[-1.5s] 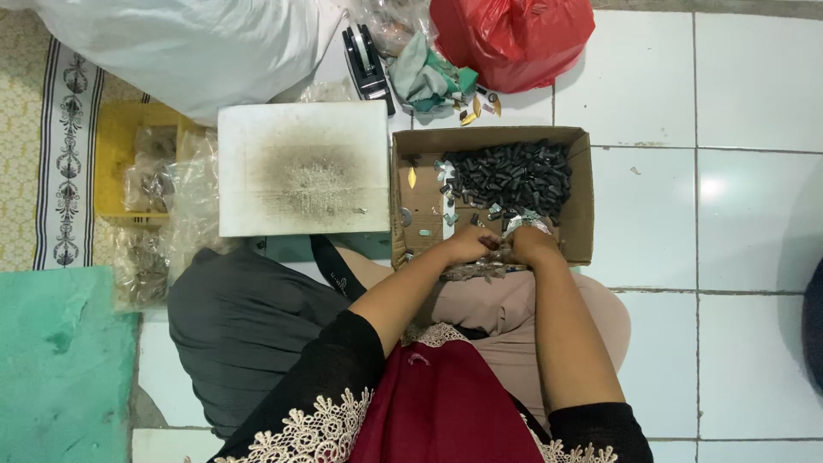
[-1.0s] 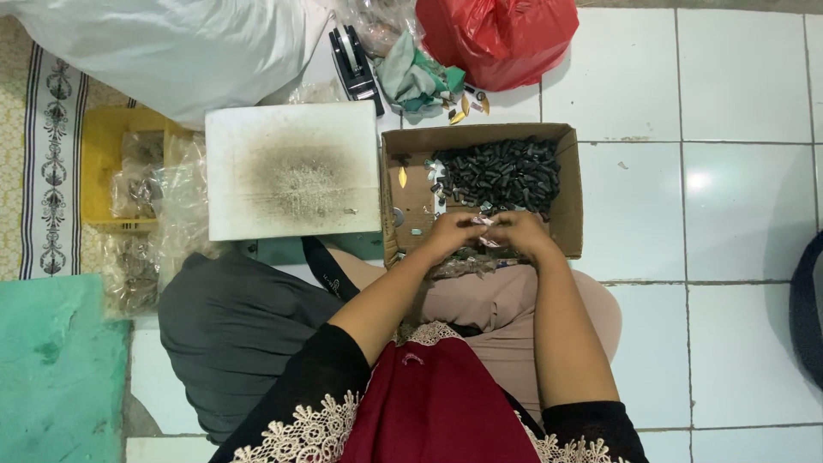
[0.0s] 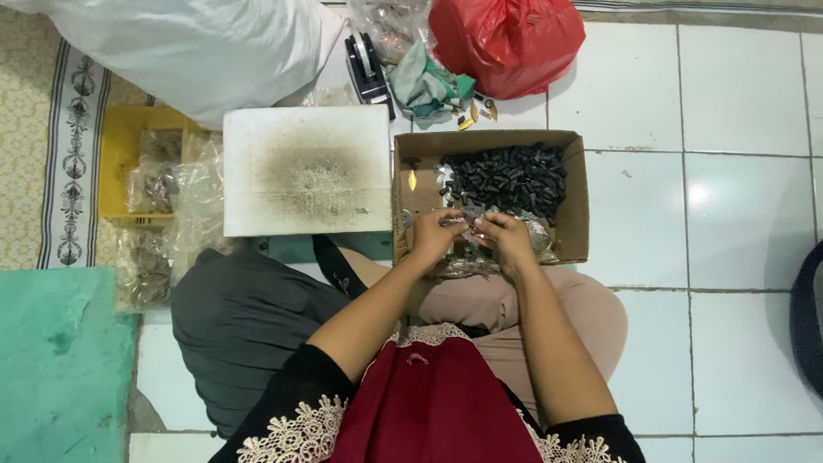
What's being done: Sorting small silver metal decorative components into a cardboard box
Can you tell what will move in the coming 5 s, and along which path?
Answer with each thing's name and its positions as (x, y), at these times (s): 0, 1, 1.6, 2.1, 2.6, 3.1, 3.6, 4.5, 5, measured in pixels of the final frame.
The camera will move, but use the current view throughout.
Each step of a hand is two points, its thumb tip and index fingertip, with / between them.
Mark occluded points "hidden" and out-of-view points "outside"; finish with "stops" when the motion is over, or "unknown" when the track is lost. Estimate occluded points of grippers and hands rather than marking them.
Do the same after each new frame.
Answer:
handful of silver metal pieces: (469, 228) (322, 192) (323, 190) (323, 190) (323, 190) (323, 190) (323, 190) (323, 190) hidden
handful of silver metal pieces: hidden hidden hidden (513, 231) (507, 233) (508, 232) (504, 226) (447, 200) (334, 190)
left hand: (473, 229)/(465, 213) (307, 193)/(304, 170) (405, 206)/(413, 193) (504, 244)/(500, 227) (508, 245)/(496, 227) (504, 228)/(495, 221) (501, 224)/(497, 216) (443, 198)/(433, 181) (328, 190)/(308, 168)
right hand: (473, 218)/(477, 216) (340, 198)/(333, 179) (518, 217)/(518, 208) (531, 236)/(537, 238) (515, 246)/(516, 243) (509, 242)/(512, 228) (506, 228)/(511, 220) (450, 204)/(455, 200) (333, 189)/(339, 182)

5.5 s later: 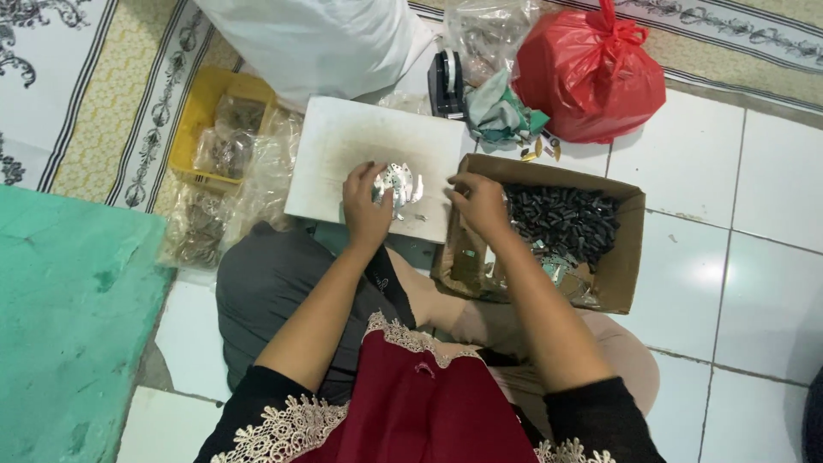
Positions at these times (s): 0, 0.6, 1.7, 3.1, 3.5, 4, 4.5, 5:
handful of silver metal pieces: hidden (553, 276) (539, 270) (507, 245) (425, 213) (390, 186) hidden hidden
left hand: (390, 191)/(385, 164) (530, 273)/(538, 268) (536, 284)/(531, 278) (513, 241)/(507, 230) (422, 209)/(415, 199) (369, 186)/(361, 161) (485, 236)/(497, 225) (514, 280)/(522, 263)
right hand: (450, 191)/(449, 178) (565, 283)/(574, 279) (545, 288)/(544, 281) (514, 242)/(519, 238) (427, 218)/(438, 207) (413, 191)/(407, 178) (558, 255)/(556, 246) (555, 276)/(557, 271)

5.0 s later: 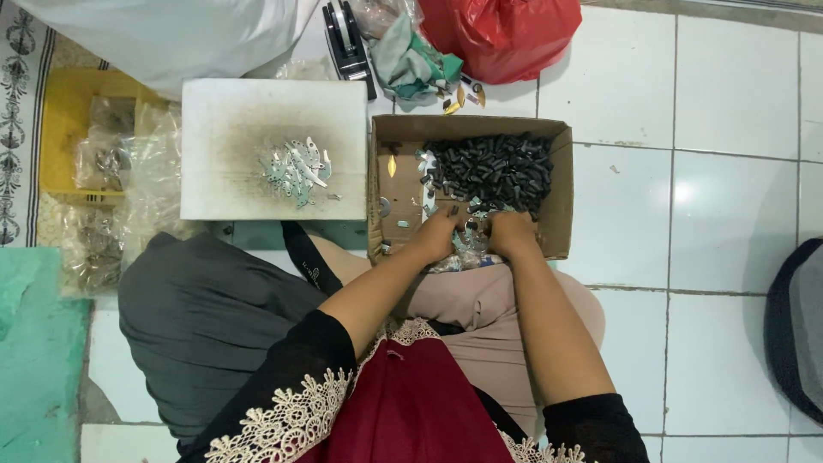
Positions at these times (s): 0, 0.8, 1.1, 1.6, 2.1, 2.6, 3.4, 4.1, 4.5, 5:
handful of silver metal pieces: (473, 238) (468, 234) (464, 233) (458, 224) (458, 220) (442, 203) (285, 172) hidden hidden hidden
left hand: (453, 247)/(459, 227) (453, 249)/(455, 241) (451, 242)/(451, 238) (448, 223)/(450, 218) (449, 222)/(448, 215) (439, 208)/(433, 198) (278, 184)/(269, 168) (283, 181)/(277, 163) (434, 225)/(441, 218) (456, 246)/(456, 218)
right hand: (492, 235)/(495, 229) (484, 243)/(482, 240) (481, 243)/(479, 233) (469, 223)/(468, 213) (467, 219)/(466, 205) (448, 208)/(450, 194) (300, 170)/(292, 149) (377, 164)/(374, 151) (491, 222)/(490, 209) (471, 229)/(468, 216)

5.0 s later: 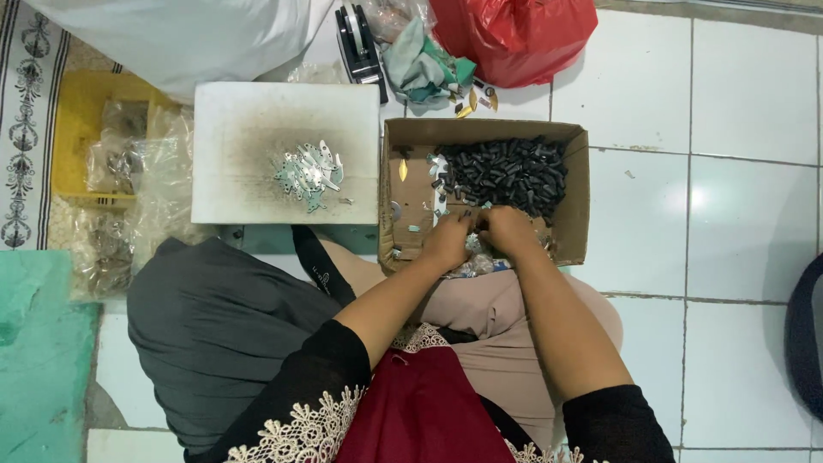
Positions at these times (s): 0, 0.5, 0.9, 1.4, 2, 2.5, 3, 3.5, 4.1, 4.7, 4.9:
handful of silver metal pieces: (475, 242) (481, 240) (481, 239) (483, 243) (484, 242) (481, 239) (479, 237) (477, 236) (476, 232) (469, 218) (460, 215)
left hand: (468, 252)/(468, 224) (470, 250)/(468, 228) (466, 237)/(469, 235) (466, 239)/(471, 238) (467, 243)/(469, 238) (470, 248)/(468, 238) (466, 239)/(466, 227) (463, 240)/(467, 226) (464, 234)/(467, 228) (460, 216)/(454, 209) (451, 211)/(444, 204)
right hand: (484, 235)/(481, 222) (501, 214)/(498, 203) (497, 237)/(492, 230) (522, 235)/(524, 234) (511, 225)/(512, 229) (496, 232)/(494, 222) (488, 239)/(487, 224) (482, 241)/(482, 229) (485, 238)/(480, 228) (475, 212)/(484, 200) (468, 207)/(480, 195)

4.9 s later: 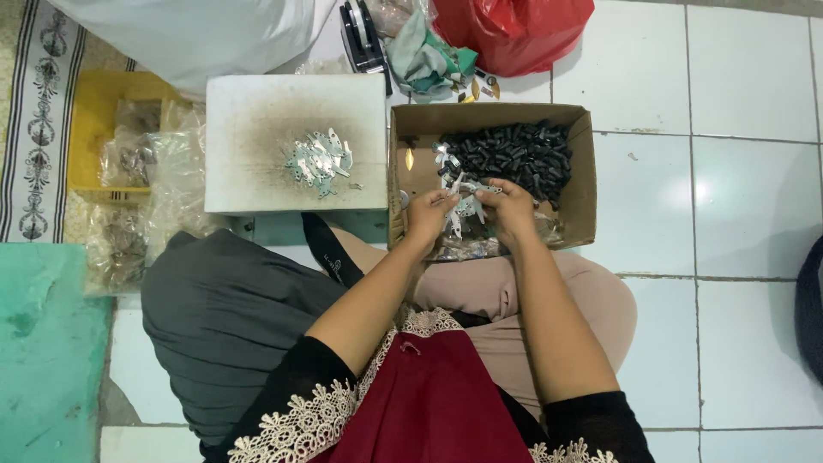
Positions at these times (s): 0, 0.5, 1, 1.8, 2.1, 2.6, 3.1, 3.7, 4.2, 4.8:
handful of silver metal pieces: (467, 202) (464, 198) (451, 188) (317, 148) (307, 153) hidden hidden hidden hidden hidden
left hand: (458, 198)/(451, 193) (454, 192)/(451, 185) (432, 178)/(427, 173) (305, 147)/(293, 131) (286, 145)/(275, 119) (330, 147)/(330, 129) (501, 231)/(506, 229) (472, 243)/(468, 231) (485, 231)/(496, 211) (484, 233)/(484, 233)
right hand: (475, 194)/(486, 183) (469, 188)/(483, 178) (459, 177)/(473, 167) (322, 137)/(330, 119) (319, 139)/(312, 122) (491, 160)/(488, 144) (551, 215)/(549, 214) (545, 217)/(547, 215) (539, 213)/(541, 212) (534, 225)/(532, 218)

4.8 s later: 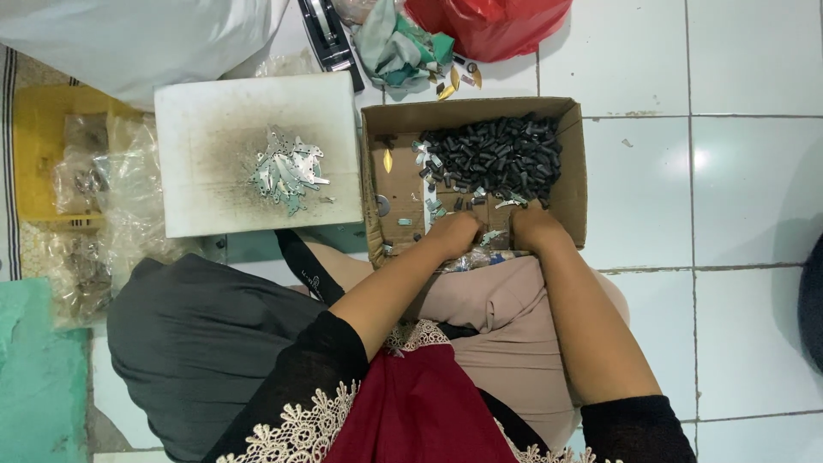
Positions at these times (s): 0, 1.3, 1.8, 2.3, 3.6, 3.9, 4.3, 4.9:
handful of silver metal pieces: (490, 237) (480, 236) (473, 234) (446, 209) (271, 166) hidden hidden hidden
left hand: (469, 238)/(470, 238) (469, 238)/(463, 232) (461, 225)/(464, 218) (445, 203)/(437, 192) (246, 170)/(228, 151) (255, 177)/(235, 157) (440, 233)/(448, 224) (442, 241)/(431, 219)
right hand: (521, 230)/(519, 220) (498, 238)/(485, 222) (499, 240)/(497, 232) (485, 234)/(484, 220) (295, 168)/(291, 152) (386, 164)/(387, 150) (505, 216)/(502, 206) (472, 230)/(479, 223)

